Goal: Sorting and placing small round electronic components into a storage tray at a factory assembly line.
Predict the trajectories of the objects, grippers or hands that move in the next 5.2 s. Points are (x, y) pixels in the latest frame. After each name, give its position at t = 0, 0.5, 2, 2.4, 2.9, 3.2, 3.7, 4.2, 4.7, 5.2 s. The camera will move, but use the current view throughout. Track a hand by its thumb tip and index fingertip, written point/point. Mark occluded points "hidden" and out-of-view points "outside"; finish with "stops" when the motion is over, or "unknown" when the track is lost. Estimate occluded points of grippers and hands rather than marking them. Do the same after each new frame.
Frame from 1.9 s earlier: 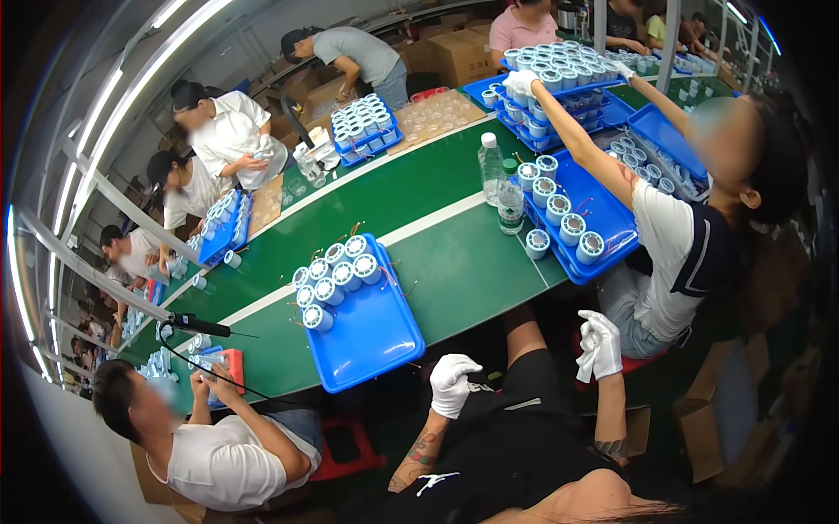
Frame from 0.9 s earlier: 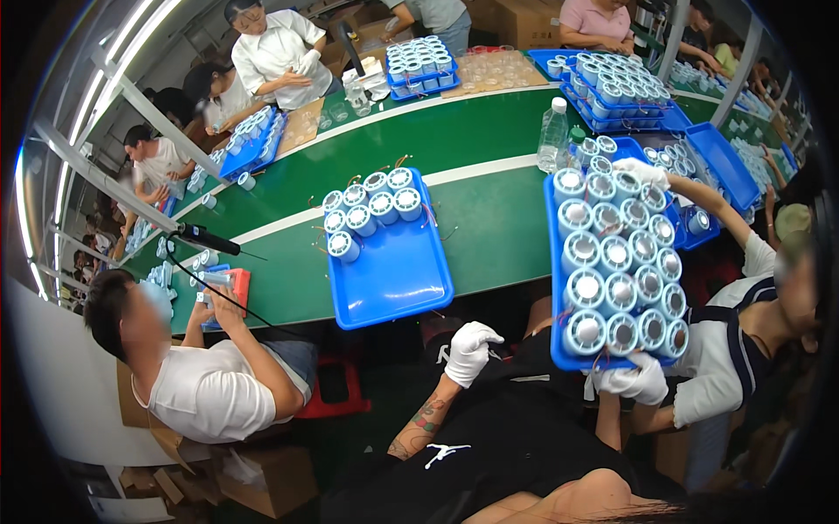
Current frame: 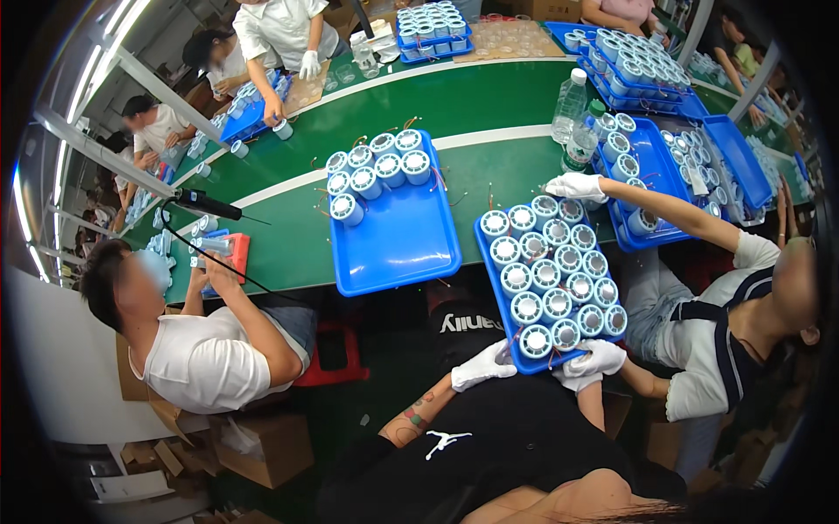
blue tray full of cylindrical components: (548, 279) (538, 275) (557, 351) stops
water bottle with green cap and label: (582, 141) (582, 141) (582, 141) (606, 207) (680, 162) (719, 180) (698, 191) (647, 220) (617, 226) (635, 284)
light blue cylindrical wired component: (535, 342) (506, 296) (518, 363) stops
light blue cylindrical wired component: (565, 335) (537, 309) (555, 412) stops
light blue cylindrical wired component: (526, 308) (503, 273) (524, 369) stops
light blue cylindrical wired component: (556, 303) (533, 279) (555, 387) stops
left hand: (518, 365)/(530, 343) (501, 315)/(504, 303) unknown
right hand: (580, 398)/(582, 383) (546, 324)/(540, 310) (629, 155)/(624, 147) (625, 165)/(627, 174) (733, 175)/(724, 177) (728, 189)/(718, 187) (733, 191)/(727, 186) (695, 170)/(690, 168) (628, 160)/(632, 169) (674, 206)/(664, 198)

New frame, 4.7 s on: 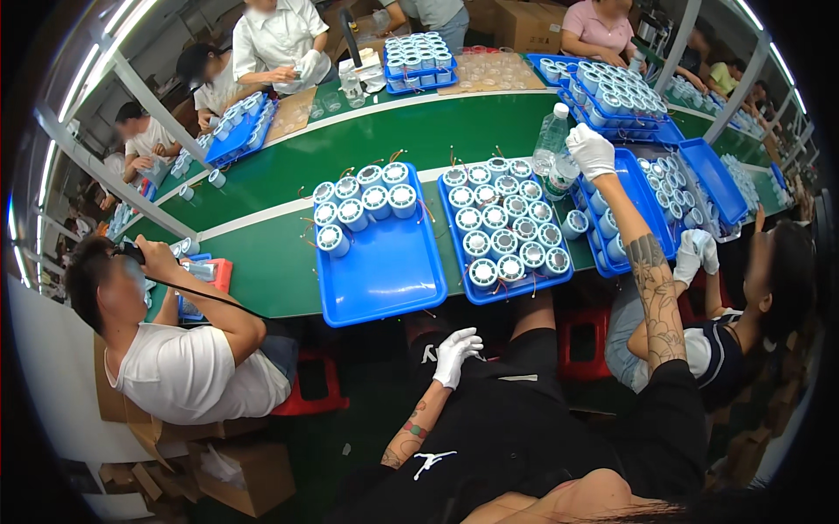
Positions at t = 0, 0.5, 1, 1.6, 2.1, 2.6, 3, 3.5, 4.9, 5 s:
water bottle with green cap and label: (564, 170) (574, 186) stops
light blue cylindrical wired component: (482, 272) (482, 272) (482, 272) (497, 277) (492, 299) (512, 326) (507, 339) (495, 336) (499, 336) (504, 337)
left hand: (468, 341)/(472, 331) (480, 342)/(485, 332) (493, 306)/(501, 288) (492, 285)/(497, 260) (485, 300)/(470, 270) (496, 311)/(507, 295) (498, 310)/(519, 298) (484, 311)/(513, 289) (485, 309)/(503, 298) (493, 312)/(509, 298)
right hand: (574, 131)/(580, 140) (615, 149)/(606, 147) (588, 293)/(575, 293) (581, 315)/(566, 315) (588, 309)/(572, 309) (513, 340)/(506, 323) (506, 318)/(501, 295) (491, 326)/(489, 303) (497, 315)/(493, 299) (503, 314)/(495, 301)

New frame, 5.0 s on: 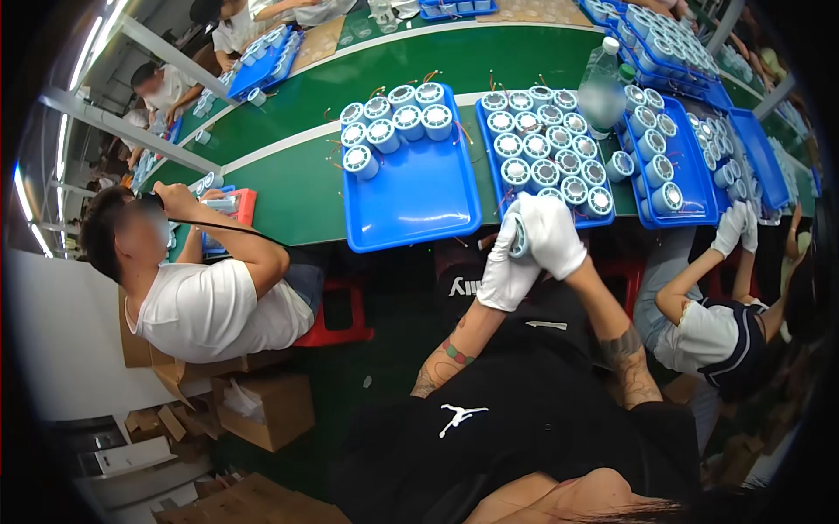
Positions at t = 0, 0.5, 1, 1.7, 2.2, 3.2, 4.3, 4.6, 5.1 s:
light blue cylindrical wired component: (522, 236) (516, 231) (507, 229) (467, 229) (404, 163) stops
light blue cylindrical wired component: (549, 198) (549, 198) (549, 198) (549, 198) (549, 198) (559, 209) (546, 262) (548, 271) (539, 254)
left hand: (506, 219)/(523, 208) (505, 230)/(523, 213) (497, 225)/(509, 211) (451, 206)/(445, 193) (410, 243)/(396, 224) (437, 251)/(435, 232) (530, 246)/(543, 214) (526, 243)/(542, 215) (512, 233)/(534, 211)
right hand: (517, 222)/(509, 209) (515, 213)/(509, 203) (518, 214)/(506, 212) (485, 235)/(471, 200) (408, 178)/(416, 157) (561, 221)/(564, 204) (534, 241)/(528, 218) (525, 244)/(521, 220) (519, 238)/(517, 218)

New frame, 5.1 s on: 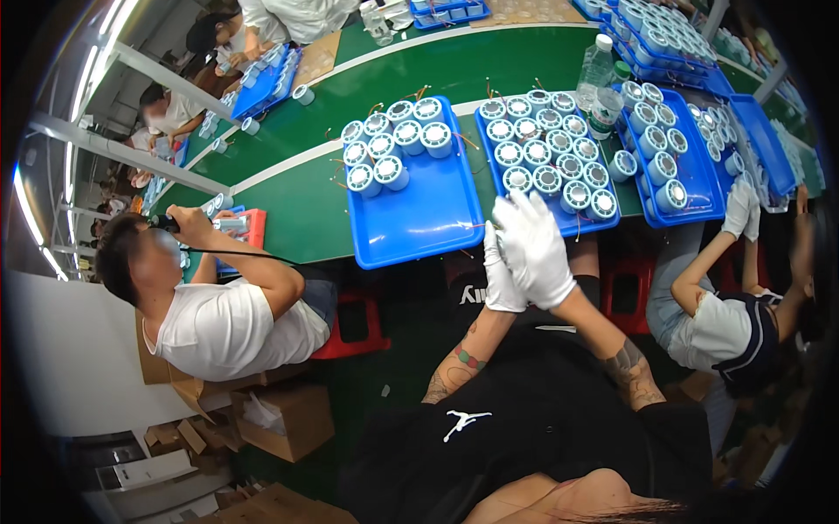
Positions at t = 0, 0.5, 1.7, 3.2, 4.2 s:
light blue cylindrical wired component: (514, 255) (517, 248) (488, 235) (422, 160) (413, 155)
light blue cylindrical wired component: (516, 179) (516, 179) (516, 179) (516, 179) (514, 257)
left hand: (496, 235)/(517, 211) (495, 227)/(519, 210) (469, 233)/(487, 220) (415, 254)/(415, 234) (499, 240)/(517, 233)
right hand: (501, 240)/(498, 220) (516, 213)/(505, 201) (495, 219)/(489, 214) (436, 175)/(437, 154) (527, 268)/(514, 241)

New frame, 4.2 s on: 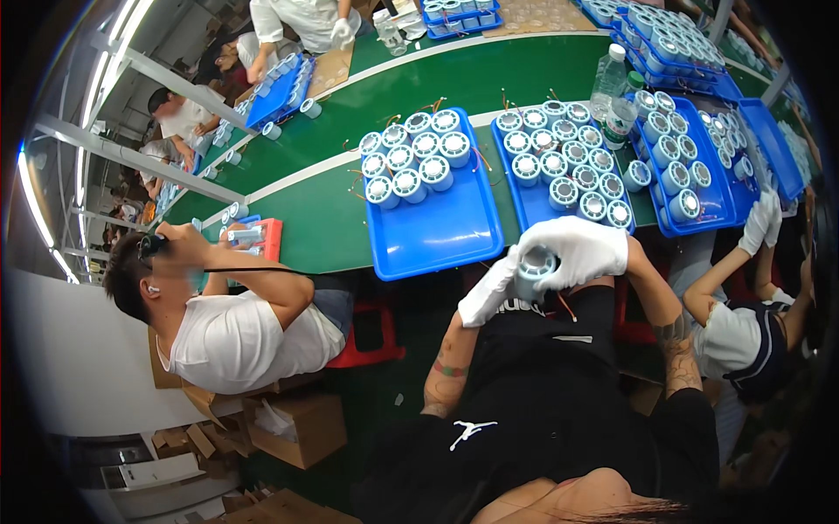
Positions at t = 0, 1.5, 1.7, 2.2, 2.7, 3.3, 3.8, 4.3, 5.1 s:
light blue cylindrical wired component: (535, 267) (521, 255) (515, 263) (520, 260) (522, 246) (519, 245) (518, 235) (515, 242) (492, 186)
left hand: (521, 251)/(537, 244) (505, 245)/(522, 223) (509, 255)/(506, 231) (505, 236)/(526, 224) (515, 237)/(527, 222) (505, 243)/(517, 232) (516, 238)/(526, 220) (495, 238)/(510, 221) (449, 190)/(462, 186)
right hand: (549, 279)/(536, 253) (506, 236)/(500, 213) (503, 254)/(500, 229) (511, 228)/(508, 205) (522, 239)/(520, 221) (516, 235)/(515, 231) (506, 235)/(507, 230) (512, 220)/(503, 205) (473, 208)/(486, 176)

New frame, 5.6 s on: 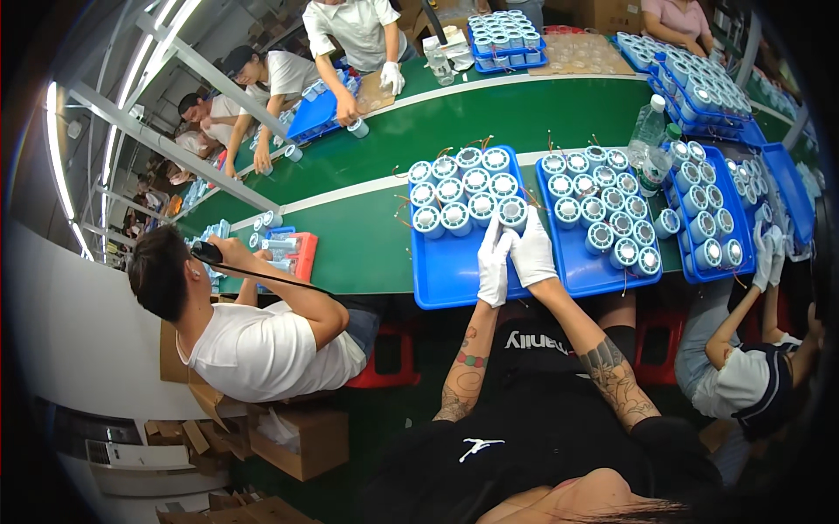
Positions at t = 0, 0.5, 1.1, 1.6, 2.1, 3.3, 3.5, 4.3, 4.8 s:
light blue cylindrical wired component: (599, 237) (599, 237) (599, 237) (598, 233) (592, 251) (579, 287) (579, 289) (582, 293) (573, 285)
left hand: (508, 237)/(501, 215) (514, 239)/(501, 217) (515, 236)/(505, 216) (510, 241)/(506, 222) (560, 271)/(554, 251) (557, 269)/(577, 253) (553, 276)/(571, 259) (558, 271)/(575, 260) (563, 283)/(570, 264)
right hand: (509, 231)/(521, 211) (509, 221)/(522, 202) (515, 216)/(525, 201) (589, 244)/(593, 228) (585, 260)/(592, 235) (571, 257)/(570, 247) (568, 262)/(567, 257) (561, 274)/(553, 267) (572, 263)/(569, 250)

